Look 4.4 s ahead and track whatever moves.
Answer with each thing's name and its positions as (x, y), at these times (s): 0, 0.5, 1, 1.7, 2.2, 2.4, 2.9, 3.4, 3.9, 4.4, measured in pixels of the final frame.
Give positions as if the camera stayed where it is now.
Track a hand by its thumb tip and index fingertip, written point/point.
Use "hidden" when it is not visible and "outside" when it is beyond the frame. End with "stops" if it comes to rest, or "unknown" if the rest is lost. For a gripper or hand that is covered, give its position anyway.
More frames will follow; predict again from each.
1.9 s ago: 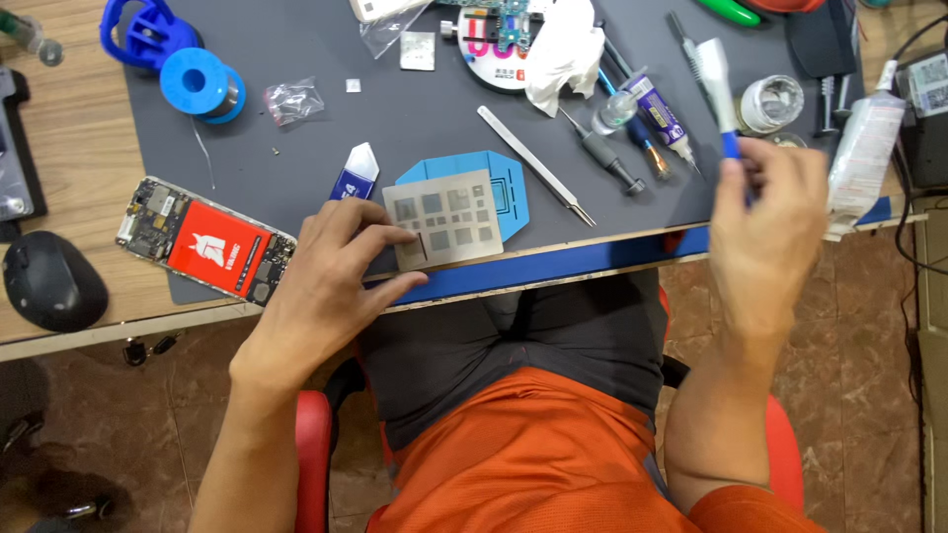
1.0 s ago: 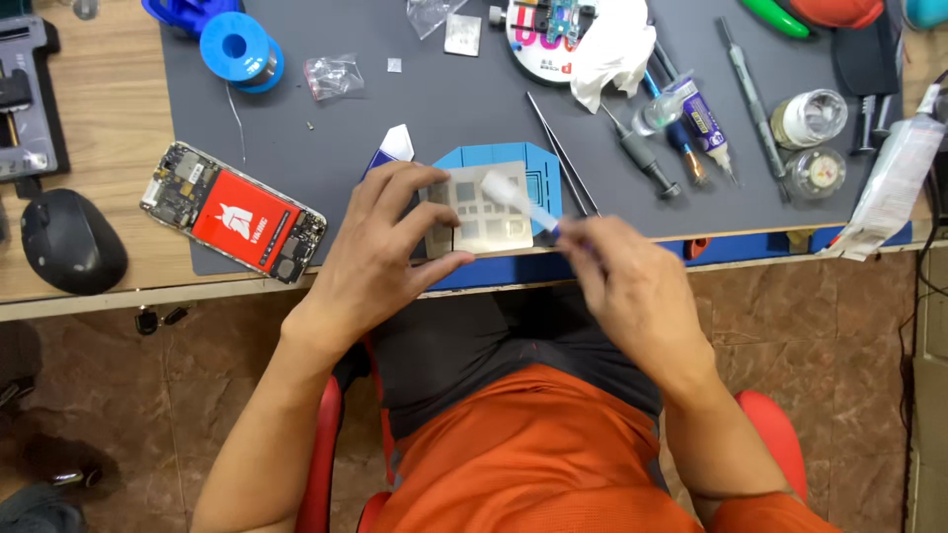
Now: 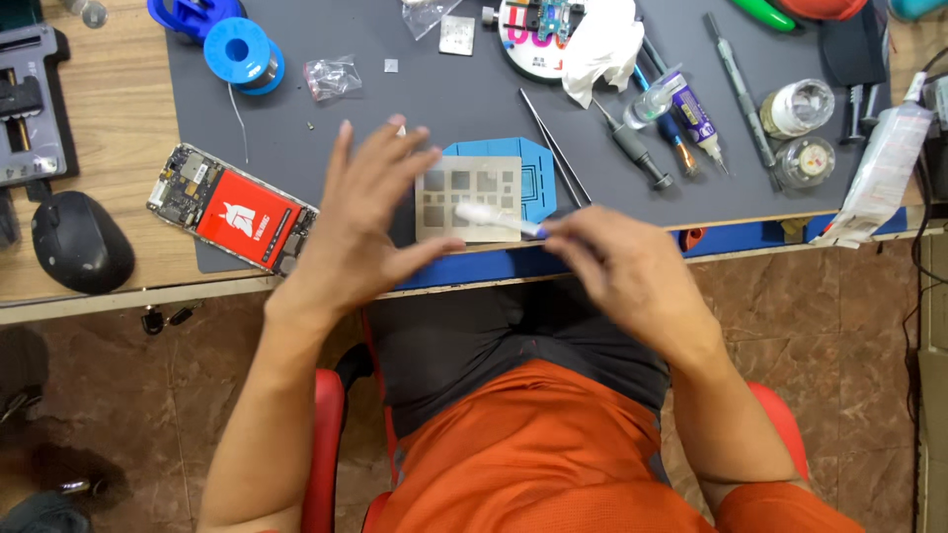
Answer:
blue and white toothbrush: (536, 230) (651, 123) (531, 174) (606, 135) (701, 109) (675, 115) (547, 221) (543, 216) (761, 88) (698, 108)
small clear dropper bottle: (650, 104) (631, 108) (521, 170) (577, 124) (667, 105) (651, 104) (646, 114) stops
blue metal pen brush: (667, 123) (667, 123) (667, 123) (667, 123) (667, 123) (667, 123) (667, 123) (667, 123) (667, 123) (722, 74)
left hand: (462, 243)/(442, 151) (476, 258)/(452, 190) (479, 256)/(461, 192) (486, 251)/(485, 183) (490, 252)/(490, 187) (491, 250)/(491, 183) (493, 253)/(462, 193) (487, 250)/(454, 194) (487, 250)/(487, 186) (483, 251)/(464, 187)
right hand: (549, 247)/(545, 236) (617, 126)/(655, 99) (551, 173)/(531, 145) (599, 146)/(587, 93) (669, 115)/(686, 106) (647, 122)/(663, 99) (557, 250)/(550, 237) (554, 244)/(549, 236) (766, 121)/(781, 78) (720, 141)/(732, 136)

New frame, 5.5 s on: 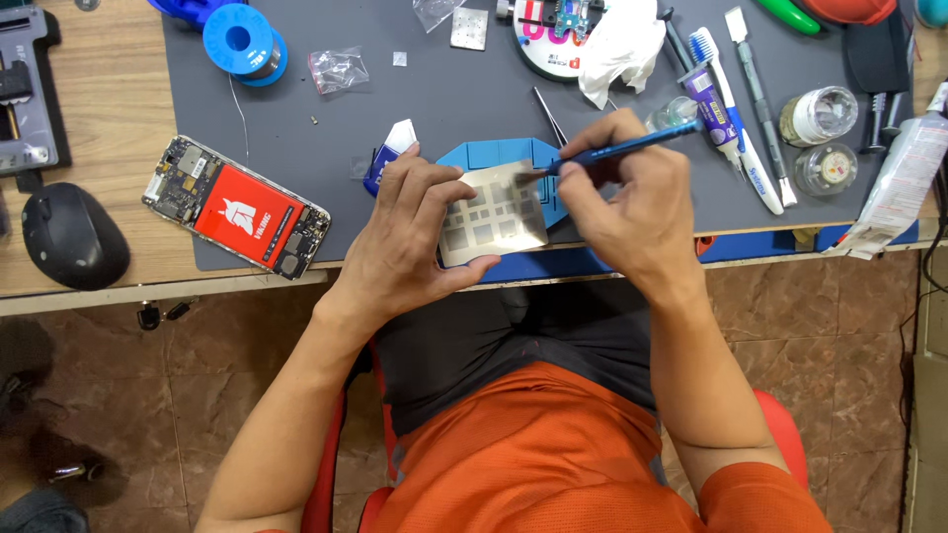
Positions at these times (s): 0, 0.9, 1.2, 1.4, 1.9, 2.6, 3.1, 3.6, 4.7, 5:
blue metal pen brush: (615, 150) (594, 151) (597, 152) (605, 146) (598, 149) (606, 157) (613, 153) (601, 153) (772, 106) (763, 139)
left hand: (500, 256)/(467, 194) (504, 257)/(475, 189) (502, 259)/(474, 190) (499, 259)/(473, 188) (504, 255)/(475, 188) (496, 255)/(478, 194) (498, 253)/(477, 193) (497, 256)/(477, 195) (502, 257)/(496, 185) (506, 254)/(468, 198)
right hand: (570, 164)/(571, 165) (551, 165)/(552, 164) (563, 167)/(567, 167) (567, 162)/(571, 165) (552, 165)/(556, 163) (564, 169)/(564, 170) (570, 163)/(570, 165) (561, 169)/(563, 171) (780, 112)/(804, 77) (604, 219)/(603, 177)

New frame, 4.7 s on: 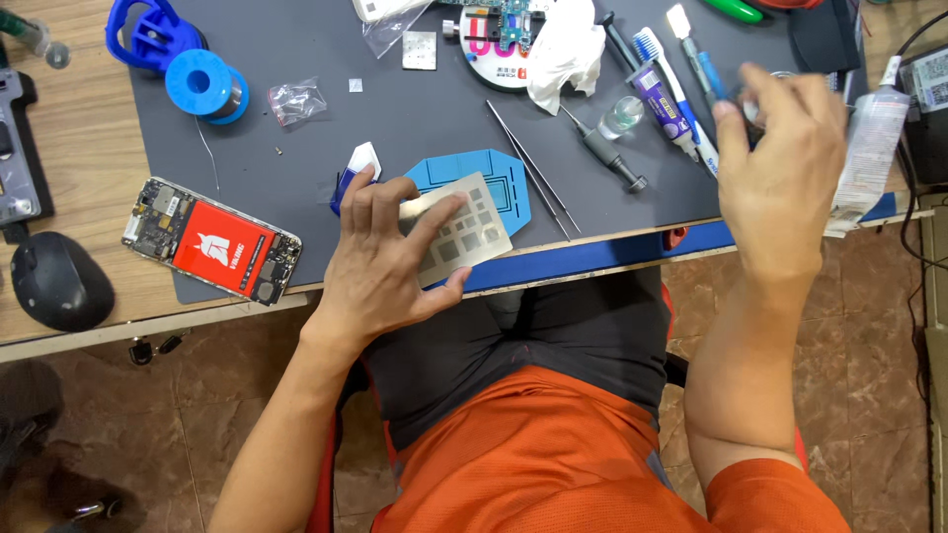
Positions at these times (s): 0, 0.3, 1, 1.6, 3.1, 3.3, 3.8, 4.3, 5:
metal reballing stencil: (455, 228) (457, 229) (434, 228) (450, 190) (429, 174) (429, 173) (427, 178) (386, 202) (391, 177)
blue metal pen brush: (720, 98) (710, 129) stops
left hand: (469, 267)/(455, 198) (470, 264)/(420, 213) (459, 228)/(420, 190) (423, 238)/(421, 216) (423, 213)/(419, 197) (424, 215)/(416, 196) (417, 215)/(411, 196) (428, 220)/(413, 202) (398, 200)/(411, 171)
right hand: (726, 103)/(745, 68) (557, 223)/(553, 182) (507, 216)/(498, 212) (518, 174)/(513, 174) (458, 220)/(456, 205) (459, 222)/(456, 207) (455, 233)/(452, 215) (431, 251)/(423, 249) (462, 236)/(444, 217)

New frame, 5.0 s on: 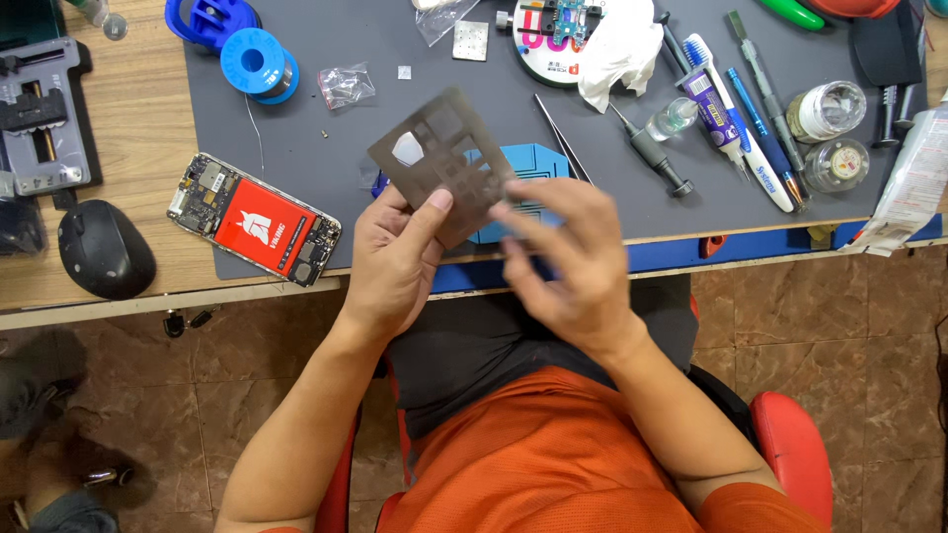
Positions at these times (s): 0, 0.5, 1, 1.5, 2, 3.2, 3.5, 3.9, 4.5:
metal reballing stencil: (443, 166) (456, 182) (496, 173) (503, 170) (510, 165) (501, 167) stops
grey double-ended metal scraper: (769, 101) (769, 101) (769, 101) (769, 101) (769, 101) (619, 237) (612, 243) (610, 249) (611, 252)
left hand: (447, 190)/(461, 161) (457, 205)/(465, 180) (442, 187)/(436, 186) (520, 235)/(466, 157) (504, 240)/(512, 212) (492, 237)/(486, 215) stops
right hand: (510, 229)/(495, 209) (512, 197)/(511, 199) (629, 187)/(629, 221) (589, 216)/(616, 189) (823, 138)/(831, 126) (587, 237)/(519, 208) (564, 238)/(516, 208) (558, 239)/(513, 205) (559, 244)/(516, 205)

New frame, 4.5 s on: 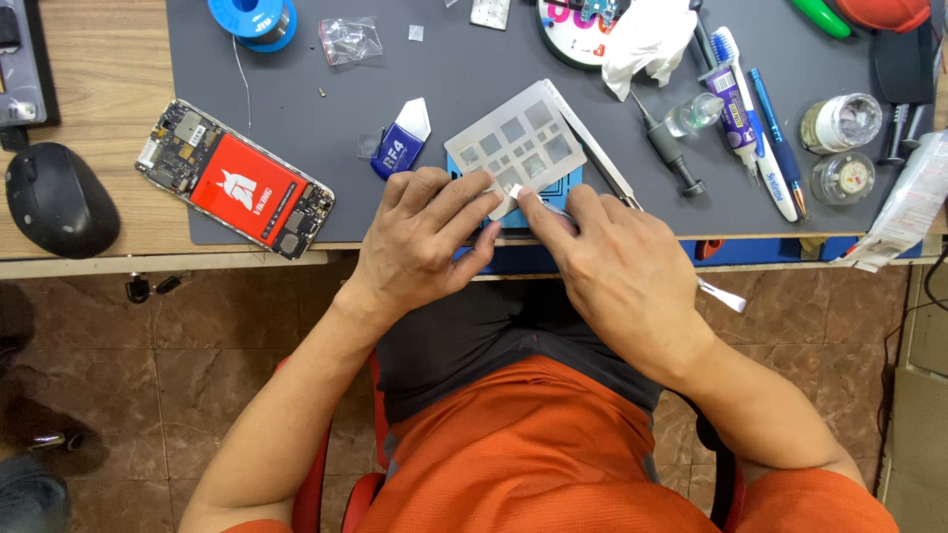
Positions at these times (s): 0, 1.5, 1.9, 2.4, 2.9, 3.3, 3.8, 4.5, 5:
metal reballing stencil: (515, 148) (515, 147) (513, 148) (513, 146) (512, 146) (512, 147) (515, 146) (522, 130) (520, 118)
grey double-ended metal scraper: (625, 247) (628, 245) (643, 199) (647, 175) (652, 155) (645, 158) (640, 161) (686, 179) (691, 184)
left hand: (495, 220)/(494, 196) (488, 214)/(491, 199) (488, 213)/(491, 200) (488, 212)/(491, 199) (488, 210)/(491, 200) (488, 212)/(493, 199) (489, 213)/(489, 201) (509, 194)/(470, 141) (500, 186)/(467, 146)
right hand: (570, 234)/(530, 189) (567, 233)/(527, 191) (571, 197)/(527, 186) (569, 176)/(526, 180) (563, 165)/(522, 176) (553, 163)/(519, 175) (569, 161)/(521, 169) (645, 160)/(626, 131) (639, 166)/(625, 135)

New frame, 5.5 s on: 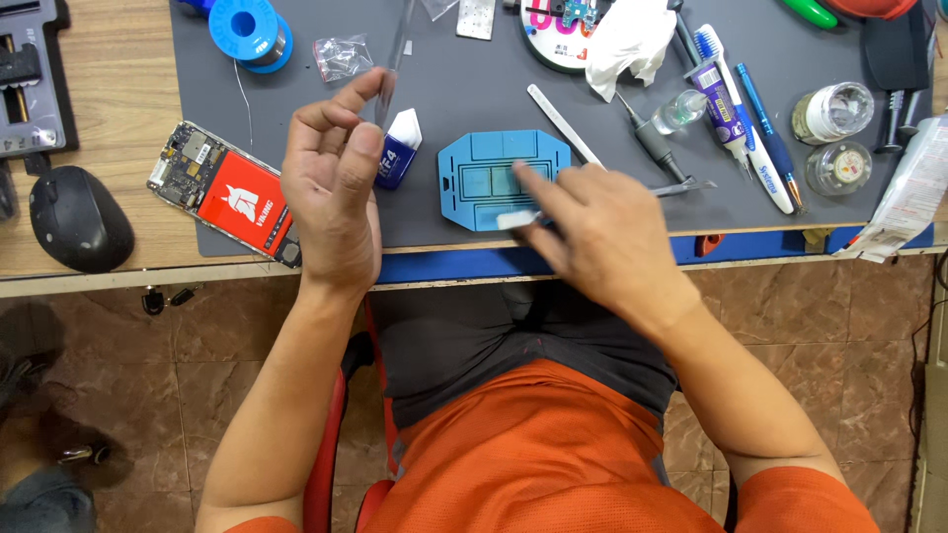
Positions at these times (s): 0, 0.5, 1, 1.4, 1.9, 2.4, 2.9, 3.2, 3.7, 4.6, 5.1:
metal reballing stencil: (394, 62) (494, 119) (524, 157) (528, 149) stops
grey double-ended metal scraper: (607, 203) (636, 222) (646, 210) (629, 209) (636, 200) (646, 174) (646, 168) (639, 166) (633, 166) (642, 168) (643, 172)
left hand: (371, 132)/(351, 121) (470, 196)/(426, 158) (498, 208)/(485, 170) (497, 200)/(495, 185) (491, 205)/(493, 186) (488, 203)/(490, 186) (478, 195)/(478, 180) (472, 188)/(474, 176) (467, 188)/(472, 175) (462, 185)/(470, 174) (435, 165)/(443, 148)
right hand: (517, 224)/(522, 171) (526, 228)/(594, 240) (590, 200)/(577, 147) (572, 192)/(555, 171) (572, 187)/(528, 175) (572, 176)/(528, 173) (573, 171)/(528, 174) (561, 172)/(522, 174) (556, 167)/(518, 174) (580, 169)/(525, 172) (570, 172)/(525, 172)

